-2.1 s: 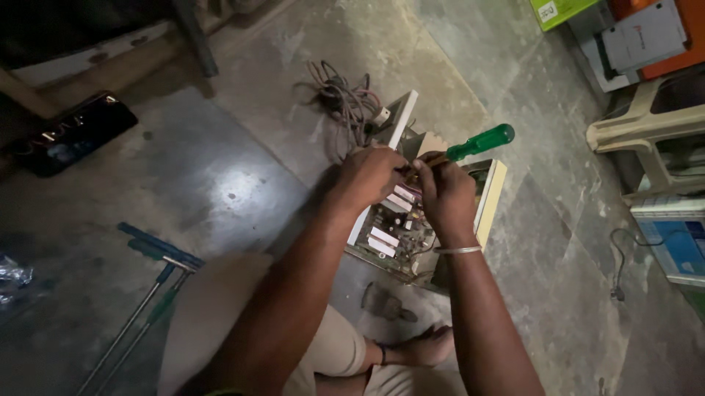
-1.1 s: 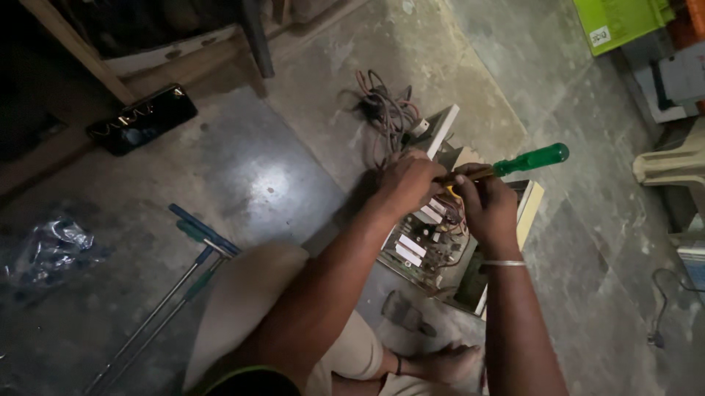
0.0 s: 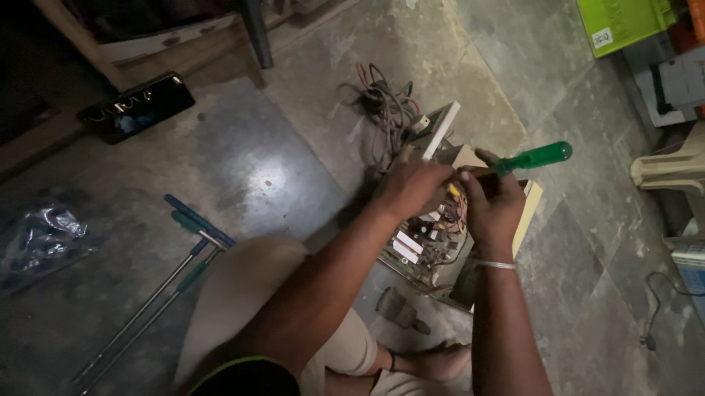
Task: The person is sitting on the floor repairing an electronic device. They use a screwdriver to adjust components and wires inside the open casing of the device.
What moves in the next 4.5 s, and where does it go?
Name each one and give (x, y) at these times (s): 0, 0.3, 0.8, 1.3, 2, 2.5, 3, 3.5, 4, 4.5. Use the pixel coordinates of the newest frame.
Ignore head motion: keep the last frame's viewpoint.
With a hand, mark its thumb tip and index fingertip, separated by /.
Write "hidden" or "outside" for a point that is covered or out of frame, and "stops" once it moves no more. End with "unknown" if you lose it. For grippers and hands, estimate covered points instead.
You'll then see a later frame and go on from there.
green-handled screwdriver with yellow shaft: (491, 169) (492, 172) (494, 177) (494, 170) (493, 173) (493, 174) (492, 170) (541, 185) (530, 276) (534, 250)
left hand: (448, 182)/(449, 179) (442, 181)/(444, 175) (450, 188)/(454, 172) (450, 185)/(457, 173) (445, 187)/(451, 174) (441, 168)/(450, 155) (443, 165)/(444, 151) (435, 157)/(437, 148) (436, 155)/(434, 148) (456, 188)/(456, 183)
right hand: (465, 175)/(478, 156) (465, 171)/(472, 166) (469, 171)/(478, 162) (468, 175)/(477, 162) (461, 176)/(467, 167) (461, 177)/(468, 173) (467, 178)/(478, 158) (502, 186)/(521, 166) (515, 267)/(518, 258) (524, 243)/(524, 239)

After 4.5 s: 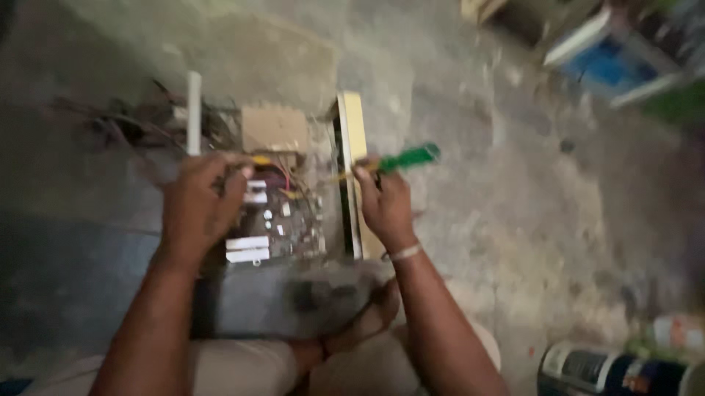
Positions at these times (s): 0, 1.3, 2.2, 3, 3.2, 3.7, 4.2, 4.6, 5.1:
green-handled screwdriver with yellow shaft: (372, 167) (355, 165) (344, 167) (351, 169) (348, 166) (352, 156) (350, 166) (346, 173) (341, 170)
left hand: (245, 172)/(245, 164) (312, 215)/(310, 197) (315, 202)/(316, 183) (385, 167)/(374, 133) (387, 162)/(364, 126) (388, 157)/(363, 134) (355, 176)/(350, 151) (358, 177)/(342, 165) (355, 177)/(339, 170)
right hand: (358, 169)/(358, 162) (348, 167)/(345, 159) (335, 175)/(342, 169) (336, 179)/(341, 174) (335, 181)/(339, 177) (332, 180)/(339, 170) (344, 184)/(342, 176) (344, 186)/(338, 176) (342, 190)/(333, 178)

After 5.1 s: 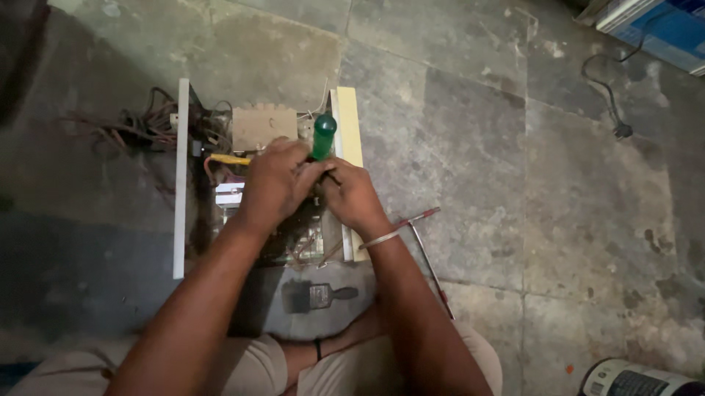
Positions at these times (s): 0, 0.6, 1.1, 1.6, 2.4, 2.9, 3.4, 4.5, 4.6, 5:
left hand: (327, 166)/(313, 160) (330, 166)/(313, 160) (333, 169)/(318, 162) (329, 169)/(315, 161) (331, 166)/(308, 156) (345, 161)/(321, 155) (341, 163)/(326, 158) stops

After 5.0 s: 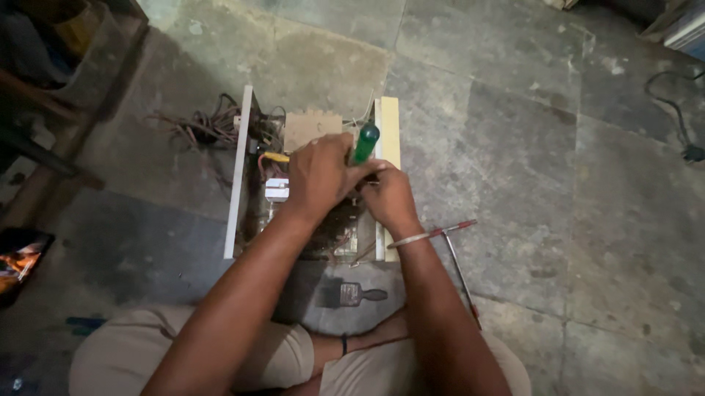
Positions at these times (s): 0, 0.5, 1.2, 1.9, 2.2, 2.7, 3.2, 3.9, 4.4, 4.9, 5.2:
green-handled screwdriver with yellow shaft: (355, 166) (396, 144) (443, 140) (456, 132) (457, 130) (466, 139) (471, 195) (478, 216) (479, 214) (435, 227) (437, 227)
left hand: (382, 165)/(347, 161) (351, 172)/(351, 165) (352, 175)/(354, 181) (356, 178)/(356, 179) (355, 176)/(356, 178) (348, 179)/(341, 173) outside/(14, 332) (142, 272)/(133, 271) (271, 253)/(269, 224) (279, 236)/(283, 220) (281, 245)/(282, 229)
right hand: (365, 184)/(361, 169) (376, 160)/(381, 154) (432, 145)/(428, 137) (431, 140)/(428, 138) (430, 138)/(428, 134) (454, 129)/(451, 126) (511, 173)/(504, 165) (482, 193)/(479, 193) (489, 203)/(484, 214) (442, 236)/(437, 222) (442, 245)/(437, 235)

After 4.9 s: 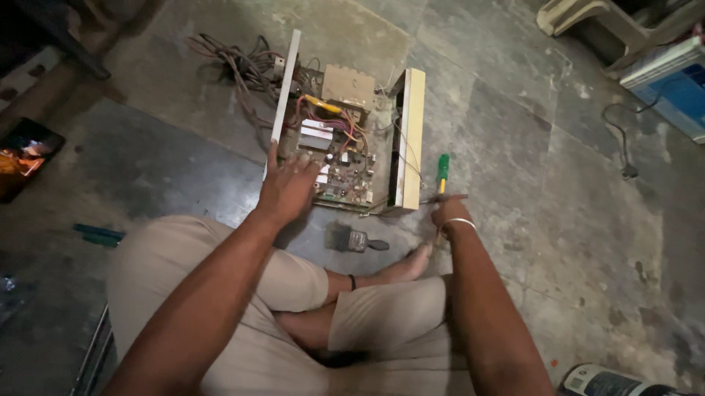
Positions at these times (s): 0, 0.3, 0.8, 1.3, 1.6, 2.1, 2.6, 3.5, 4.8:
left hand: (309, 180)/(315, 166) (311, 188)/(313, 174) (321, 217)/(317, 216) (318, 212)/(298, 173) (317, 209)/(290, 181) (305, 197)/(295, 176) (305, 186)/(298, 171) (296, 172)/(298, 176) (302, 171)/(306, 173)
right hand: (437, 213)/(432, 201) (433, 223)/(429, 215) (432, 174)/(432, 168) (324, 182)/(316, 165) (319, 194)/(314, 166) (324, 195)/(318, 164) (322, 180)/(329, 164) (327, 189)/(326, 166) (325, 184)/(321, 155)

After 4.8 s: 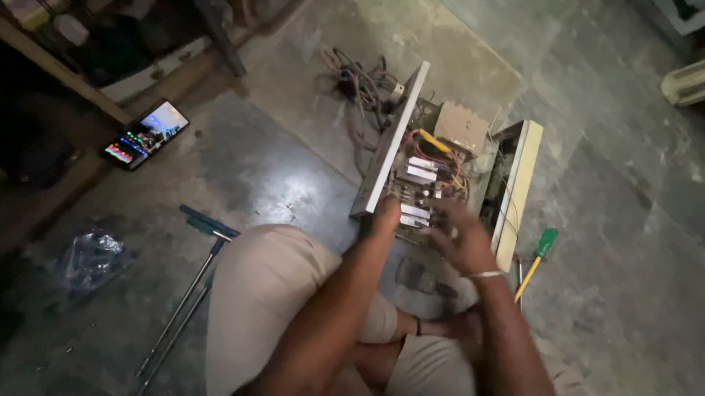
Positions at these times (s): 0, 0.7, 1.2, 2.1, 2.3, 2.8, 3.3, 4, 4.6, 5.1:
red T-handle socket wrench: (520, 288) (520, 288) (547, 324) (573, 238) (612, 147) (532, 91) (455, 166) (433, 167) (424, 165) (408, 160)
open electronic device in metal casing: (445, 180) (446, 186) (451, 189) (456, 185) (452, 183) (454, 186) (459, 181) stops
left hand: (388, 195)/(389, 196) (385, 198)/(390, 199) (387, 192)/(384, 193) (394, 188)/(389, 188) (396, 189)/(390, 186) (395, 195)/(390, 187) (402, 190)/(391, 190) (402, 187)/(394, 183) (403, 191)/(392, 191) (404, 193)/(399, 190)
right hand: (429, 230)/(435, 201) (524, 282)/(541, 285) (531, 280)/(549, 281) outside/(703, 260) (671, 215)/(626, 211) (558, 162)/(528, 162) (573, 142)/(528, 150) (513, 159)/(501, 129) (505, 153)/(496, 131) (500, 157)/(506, 136)

